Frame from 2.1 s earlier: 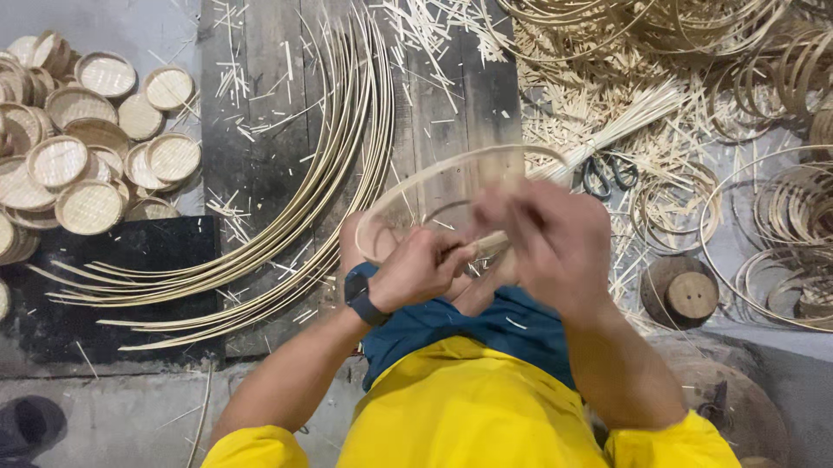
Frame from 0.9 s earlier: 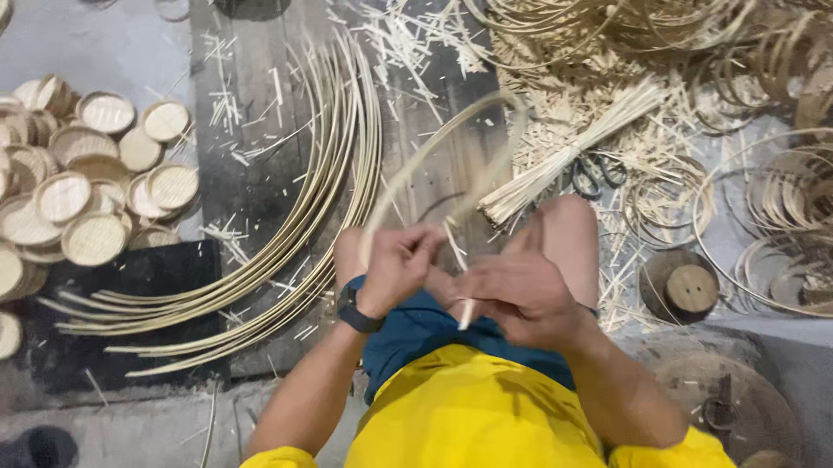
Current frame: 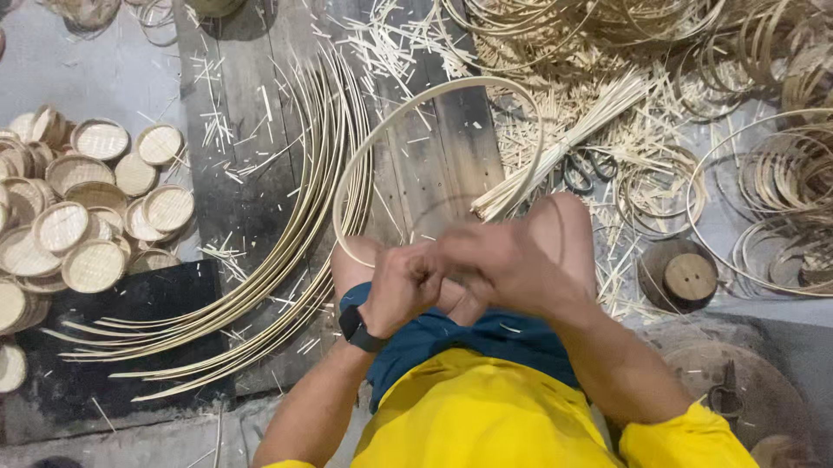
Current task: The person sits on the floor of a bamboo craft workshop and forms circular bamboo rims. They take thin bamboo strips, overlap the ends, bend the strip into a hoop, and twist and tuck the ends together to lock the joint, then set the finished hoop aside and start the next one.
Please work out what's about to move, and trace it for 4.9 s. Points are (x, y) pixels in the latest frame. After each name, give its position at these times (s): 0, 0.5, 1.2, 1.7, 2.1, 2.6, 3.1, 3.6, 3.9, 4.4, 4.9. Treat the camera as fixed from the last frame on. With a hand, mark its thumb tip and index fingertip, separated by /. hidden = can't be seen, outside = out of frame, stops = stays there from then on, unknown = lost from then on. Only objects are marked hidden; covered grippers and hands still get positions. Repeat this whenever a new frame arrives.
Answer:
bamboo hoop: (439, 179) (525, 226) (437, 197) (402, 145) (442, 348) (358, 273) (336, 287) (335, 278) (327, 272) (336, 245) (339, 216)
thin bamboo binding strip: (442, 264) (460, 263) hidden hidden (375, 234) (395, 238) (417, 243) (441, 247) (441, 236) (455, 239) (456, 233)
left hand: (443, 258)/(450, 241) (464, 281)/(475, 280) (399, 242)/(391, 219) (344, 267)/(332, 266) (382, 252)/(380, 246) (397, 229)/(399, 233) (437, 219)/(445, 212) (434, 207)/(435, 220) (428, 214)/(438, 226) (438, 235)/(457, 248) (437, 222)/(458, 243)
right hand: (460, 272)/(449, 263) (447, 229)/(442, 242) (416, 241)/(416, 249) (340, 245)/(337, 248) (382, 236)/(383, 234) (418, 230)/(410, 222) (448, 228)/(454, 225) (440, 232)/(449, 230) (438, 237)/(450, 234) (457, 246)/(451, 239) (463, 231)/(455, 224)

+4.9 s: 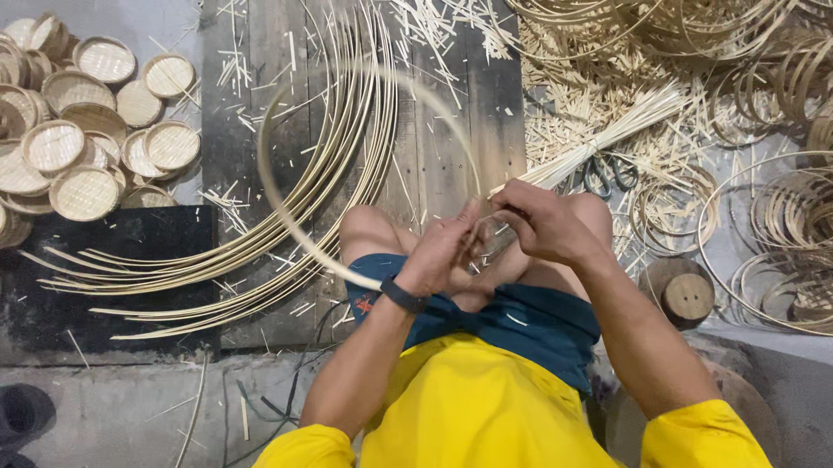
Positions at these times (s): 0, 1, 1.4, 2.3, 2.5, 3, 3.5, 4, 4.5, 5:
bamboo hoop: (371, 179) (573, 252) (479, 220) (503, 252) (518, 259) (511, 268) (438, 183) (465, 186) (477, 181) (484, 211)
left hand: (471, 202)/(487, 228) (445, 206)/(445, 214) (361, 187)/(379, 196) (412, 190)/(430, 206) (413, 182)/(442, 218) (369, 183)/(421, 235) (309, 175)/(328, 193) (337, 152)/(348, 171) (341, 172)/(353, 192) (357, 156)/(362, 177)
right hand: (500, 215)/(494, 207) (498, 175)/(495, 176) (603, 169)/(578, 175) (497, 206)/(511, 144) (432, 231)/(452, 193) (414, 230)/(433, 212) (589, 122)/(565, 136) (602, 151)/(564, 173) (622, 147)/(582, 172) (615, 154)/(603, 188)

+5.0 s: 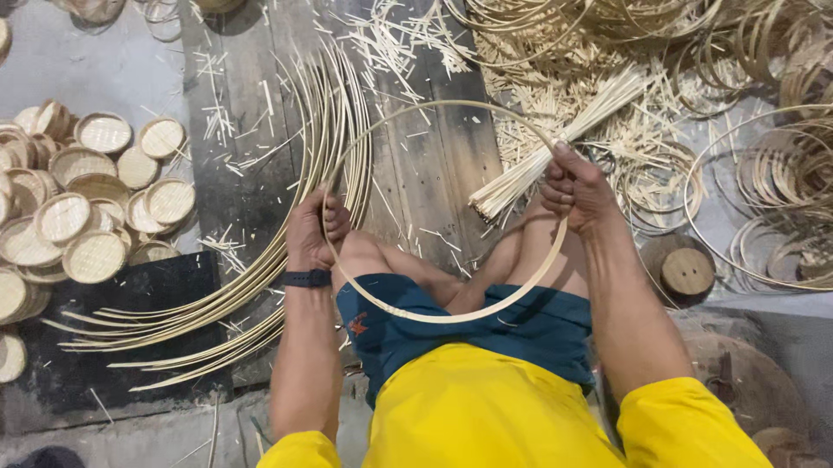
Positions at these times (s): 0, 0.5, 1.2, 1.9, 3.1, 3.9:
bamboo hoop: (446, 211) (487, 160) hidden hidden hidden hidden
flat bamboo rim strip: hidden hidden hidden (275, 236) (448, 285) (432, 268)
left hand: (322, 179)/(328, 196) (327, 206)/(337, 203) (335, 248)/(312, 232) (277, 224)/(272, 219) (147, 270)/(135, 264) (355, 208)/(362, 219)
right hand: (558, 138)/(555, 171) (584, 174)/(573, 178) (562, 225)/(560, 224) (530, 223)/(535, 223) (751, 173)/(753, 179) (512, 194)/(484, 189)

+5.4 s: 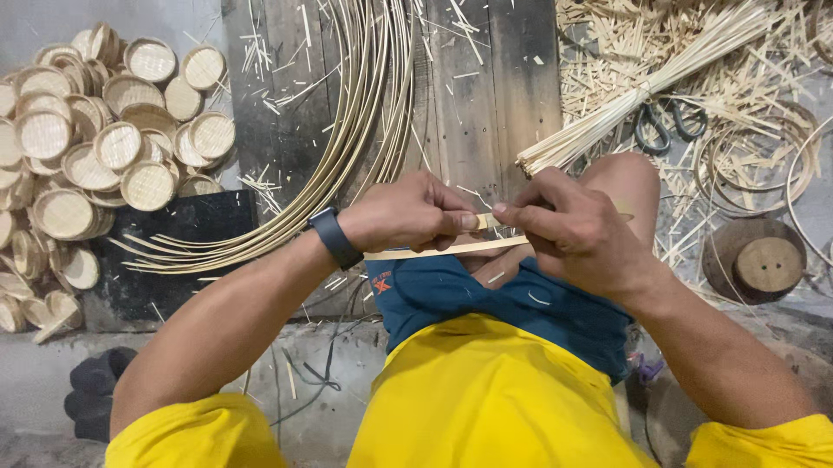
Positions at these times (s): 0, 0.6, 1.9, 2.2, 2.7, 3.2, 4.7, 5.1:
flat bamboo rim strip: (488, 237) (516, 224) (414, 125) (366, 152) (486, 210) (461, 234) (447, 234) (449, 223)
thin bamboo binding strip: hidden hidden hidden hidden hidden (442, 257) (370, 162) (385, 178)
left hand: (475, 222)/(476, 237) (482, 223)/(484, 227) (271, 163)/(298, 172) (245, 194)/(276, 201) (421, 215)/(433, 229) (417, 246)/(438, 248) (417, 246)/(428, 254) (413, 226)/(419, 235)
right hand: (533, 228)/(501, 212) (536, 237)/(508, 207) (532, 179)/(532, 181) (493, 191)/(479, 185) (570, 257)/(569, 238) (444, 267)/(450, 274) (374, 201)/(388, 193) (398, 288)/(400, 299)

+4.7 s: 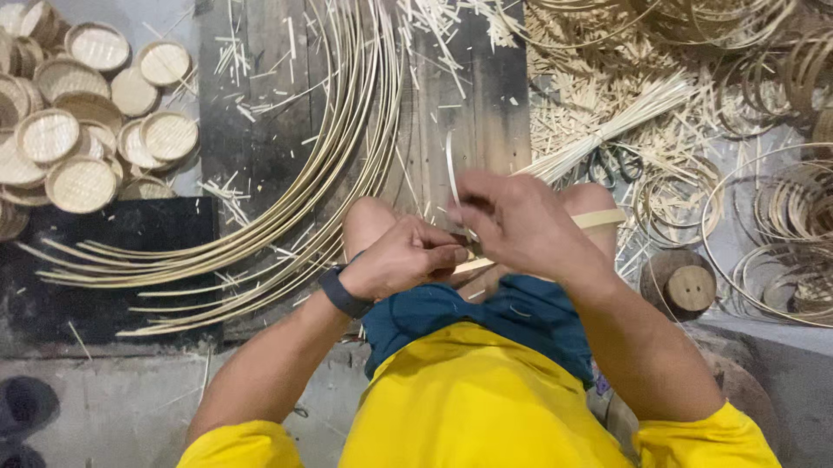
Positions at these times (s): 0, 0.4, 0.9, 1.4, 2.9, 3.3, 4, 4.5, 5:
flat bamboo rim strip: (495, 247) (491, 237) (507, 241) (497, 232) (516, 111) (551, 104) (601, 173) (514, 77) (470, 105)
thin bamboo binding strip: (452, 175) (474, 191) (481, 123) (449, 182) hidden (468, 137) (527, 99) (377, 158) (406, 152)
left hand: (466, 257)/(473, 266) (457, 239)/(460, 248) (469, 248)/(474, 261) (460, 227)/(465, 236) (465, 157)/(477, 160) (501, 185)/(510, 173) (526, 203)/(538, 198) (505, 159)/(515, 143) (434, 159)/(425, 141)
right hand: (453, 211)/(464, 206) (485, 293)/(482, 304) (474, 149)/(460, 176) (464, 190)/(470, 174) (516, 166)/(510, 169) (497, 132)/(480, 147) (514, 127)/(515, 140) (525, 169)/(524, 147) (423, 166)/(410, 158)

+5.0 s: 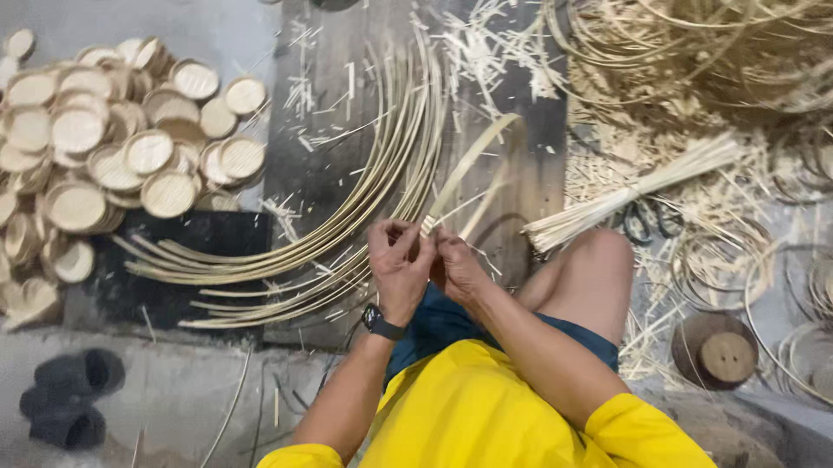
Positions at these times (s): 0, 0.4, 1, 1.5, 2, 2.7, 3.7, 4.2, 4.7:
flat bamboo rim strip: (469, 189) (449, 169) (383, 244) (401, 310) (379, 277) (390, 198) (607, 303) (540, 283) (540, 304)
thin bamboo binding strip: (409, 223) (429, 214) (446, 217) hidden hidden (553, 176) (514, 199) hidden hidden
left hand: (428, 236)/(422, 220) (418, 253)/(416, 249) (474, 225)/(478, 223) (492, 228)/(495, 228) (492, 226)/(488, 234) (506, 239)/(508, 247) (495, 261)/(495, 260) (459, 222)/(468, 234) (438, 206)/(462, 261)
right hand: (426, 233)/(416, 224) (418, 239)/(426, 238) (480, 240)/(482, 237) (499, 235)/(507, 233) (487, 257)/(494, 253) (516, 192)/(514, 207) (517, 172)/(513, 175) (480, 258)/(494, 220) (457, 259)/(482, 236)

